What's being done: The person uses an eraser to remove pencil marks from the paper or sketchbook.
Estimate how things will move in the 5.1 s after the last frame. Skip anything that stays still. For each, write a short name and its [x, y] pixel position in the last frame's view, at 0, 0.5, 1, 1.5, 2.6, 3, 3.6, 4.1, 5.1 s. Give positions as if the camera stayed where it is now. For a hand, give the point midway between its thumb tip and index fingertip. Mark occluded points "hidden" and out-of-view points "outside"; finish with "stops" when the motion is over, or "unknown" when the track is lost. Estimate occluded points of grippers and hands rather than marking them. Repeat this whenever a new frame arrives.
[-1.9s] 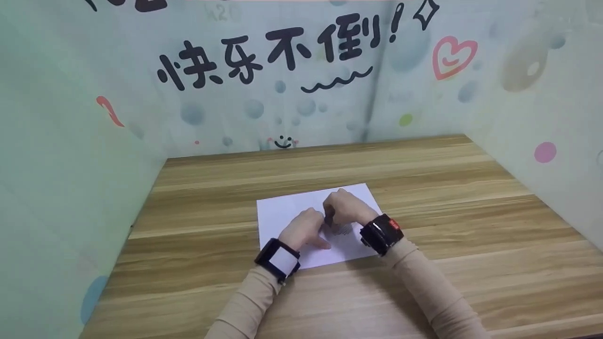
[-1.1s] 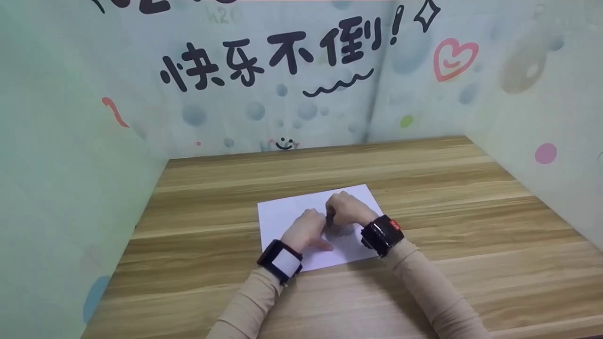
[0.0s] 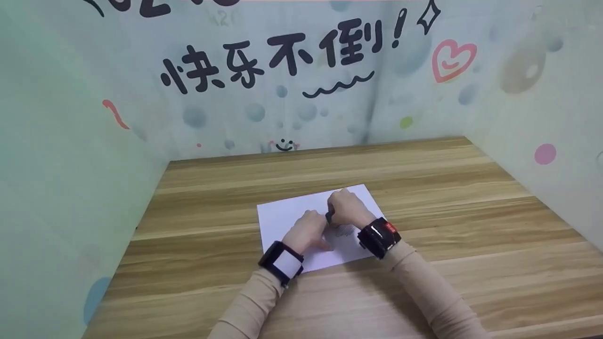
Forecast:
dark gray eraser: [330, 215] [331, 219] [333, 210] [333, 211] [339, 201] [330, 223] stops
right hand: [333, 212] [335, 213] [336, 209] [337, 208] [339, 201] [333, 218] stops

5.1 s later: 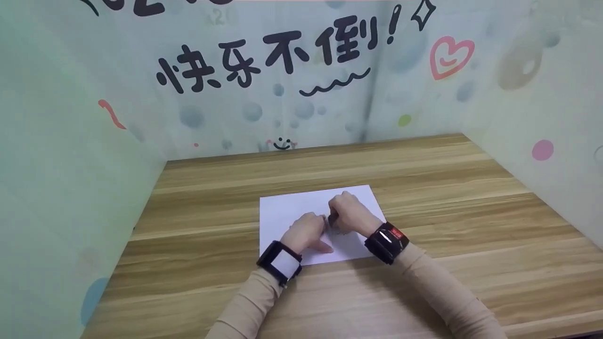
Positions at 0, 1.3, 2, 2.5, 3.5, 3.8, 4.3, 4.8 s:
dark gray eraser: [333, 218] [331, 225] [332, 220] [344, 203] [357, 206] [355, 214] stops
right hand: [333, 218] [333, 220] [333, 217] [345, 200] [357, 205] [357, 209] stops

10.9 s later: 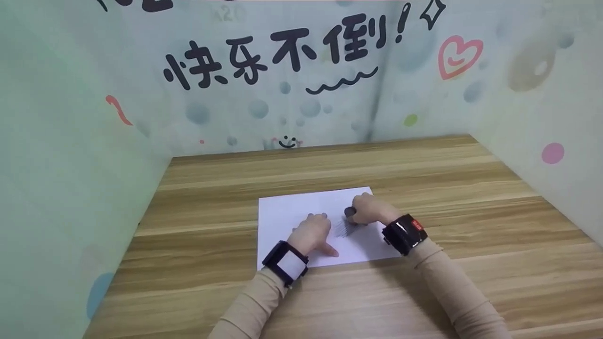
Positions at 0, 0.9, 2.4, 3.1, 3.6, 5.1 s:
dark gray eraser: [351, 212] [332, 219] [331, 222] [330, 222] [334, 214] [329, 215]
right hand: [355, 212] [338, 213] [338, 218] [337, 213] stops

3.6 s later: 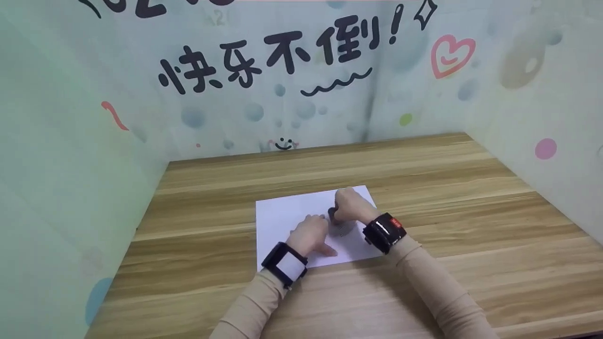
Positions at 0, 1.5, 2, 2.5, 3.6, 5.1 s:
dark gray eraser: [333, 214] [329, 215] [337, 202] [328, 215] [329, 224] [329, 221]

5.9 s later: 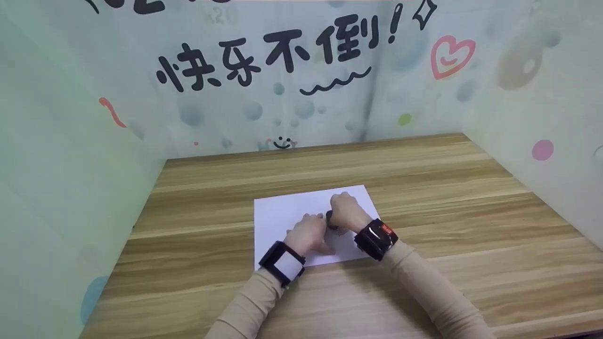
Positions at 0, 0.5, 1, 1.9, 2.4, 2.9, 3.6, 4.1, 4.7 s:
dark gray eraser: [330, 218] [331, 219] [331, 224] [330, 220] [329, 223] [343, 204] [339, 209] [336, 210] [334, 213]
left hand: [327, 232] [327, 234] [326, 236] [327, 234] [327, 235] [322, 243] [325, 239] stops
right hand: [332, 211] [335, 213] [337, 217] [335, 214] [333, 215] [347, 201] [343, 204] [342, 205] [335, 209]

